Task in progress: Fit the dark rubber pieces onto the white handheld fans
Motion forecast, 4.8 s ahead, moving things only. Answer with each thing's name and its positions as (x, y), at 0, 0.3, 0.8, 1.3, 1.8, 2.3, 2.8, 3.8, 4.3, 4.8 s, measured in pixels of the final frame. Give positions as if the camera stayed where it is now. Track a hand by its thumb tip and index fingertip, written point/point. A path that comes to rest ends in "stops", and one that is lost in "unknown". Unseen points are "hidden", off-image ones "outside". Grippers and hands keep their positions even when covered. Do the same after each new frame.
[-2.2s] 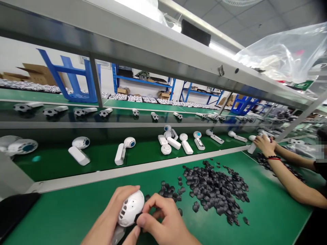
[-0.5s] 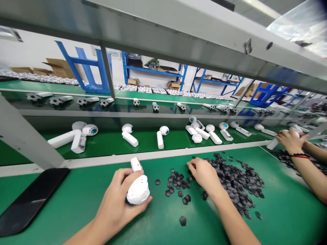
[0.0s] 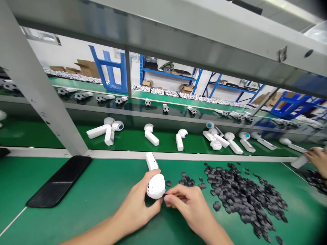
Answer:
white handheld fan: (155, 178) (155, 179) (156, 181) (154, 184) (151, 180) (148, 167) (157, 174) (153, 174) (154, 173) (157, 174)
dark pentagonal rubber piece: hidden hidden hidden hidden (201, 179) (192, 170) (161, 197) (148, 197) (141, 197) (144, 198)
dark pentagonal rubber piece: hidden hidden hidden hidden hidden hidden hidden hidden (200, 186) (172, 193)
left hand: (158, 198)/(160, 173) (164, 208)/(160, 176) (166, 206)/(163, 178) (161, 201)/(162, 181) (157, 194)/(157, 175) (154, 191)/(155, 176) (157, 208)/(166, 187) (158, 186)/(159, 185) (158, 191)/(152, 163) (160, 198)/(160, 182)
right hand: (166, 196)/(165, 200) (163, 200)/(165, 202) (164, 199)/(169, 204) (183, 189)/(177, 189) (201, 178)/(201, 180) (194, 172)/(191, 173) (162, 198)/(163, 202) (187, 185)/(181, 184) (201, 185)/(200, 187) (173, 192)/(175, 194)

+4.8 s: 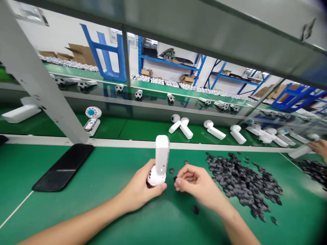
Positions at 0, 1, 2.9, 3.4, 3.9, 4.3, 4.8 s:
white handheld fan: (160, 162) (149, 159) (175, 128) stops
white handheld fan: (92, 121) (92, 121) (92, 121) (92, 121) (92, 121) (162, 129) (168, 129)
left hand: (164, 184)/(164, 169) (160, 176)/(156, 167) unknown
right hand: (177, 178)/(179, 180) (171, 175)/(168, 181) (197, 155)/(193, 165) (197, 154)/(192, 163) (197, 156)/(192, 164) (190, 161)/(187, 166) (185, 176)/(181, 176)

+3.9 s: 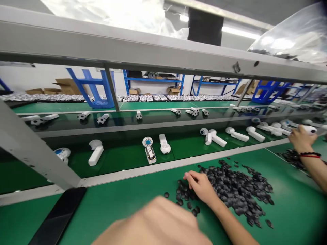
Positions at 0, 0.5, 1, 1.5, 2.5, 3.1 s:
white handheld fan: (149, 150) (155, 149) (161, 148) (153, 136) (154, 174) (167, 204)
dark pentagonal rubber piece: hidden hidden hidden hidden (182, 173) (173, 189)
left hand: outside/(159, 214) (157, 149)/(152, 144) (161, 143)/(156, 140) (157, 131)/(148, 126) (159, 173)/(154, 160) (173, 178)/(165, 169)
right hand: (186, 173)/(184, 182) (182, 180)/(180, 185) (179, 197)/(176, 198) (180, 184)/(177, 187) (186, 174)/(180, 174) (175, 189)/(175, 194)

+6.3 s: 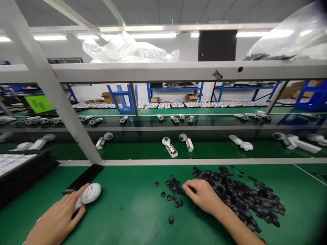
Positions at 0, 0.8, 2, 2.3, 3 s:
white handheld fan: (82, 199) (139, 167) (148, 185) (150, 190) (151, 192)
left hand: (83, 202)/(88, 186) (143, 162)/(138, 150) (150, 191)/(151, 171) (156, 203)/(155, 175) (161, 205)/(157, 178)
right hand: (185, 186)/(184, 194) (178, 200)/(173, 199) (154, 192)/(154, 195) (155, 193)/(157, 199) (156, 197)/(159, 203)

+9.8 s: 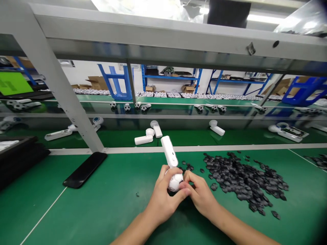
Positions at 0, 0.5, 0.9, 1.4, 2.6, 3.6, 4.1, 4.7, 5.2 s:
white handheld fan: (172, 164) (166, 162) (167, 158) (172, 165) (166, 159) (179, 134) stops
white handheld fan: (145, 138) (145, 138) (145, 138) (145, 138) (145, 138) (202, 132) (212, 167) (178, 182) (194, 179)
left hand: (188, 189)/(183, 175) (172, 173)/(171, 171) (177, 178)/(167, 156) (179, 184)/(176, 169) (173, 170)/(169, 167) (200, 133)/(196, 130) (198, 156)/(200, 173) (184, 193)/(186, 175) (191, 186)/(190, 192)
right hand: (180, 182)/(187, 190) (198, 172)/(198, 175) (198, 176)/(199, 178) (184, 177)/(182, 178) (192, 164)/(182, 165) (197, 155)/(194, 158) (218, 155)/(203, 146) (193, 164)/(188, 160) (196, 185)/(194, 167)

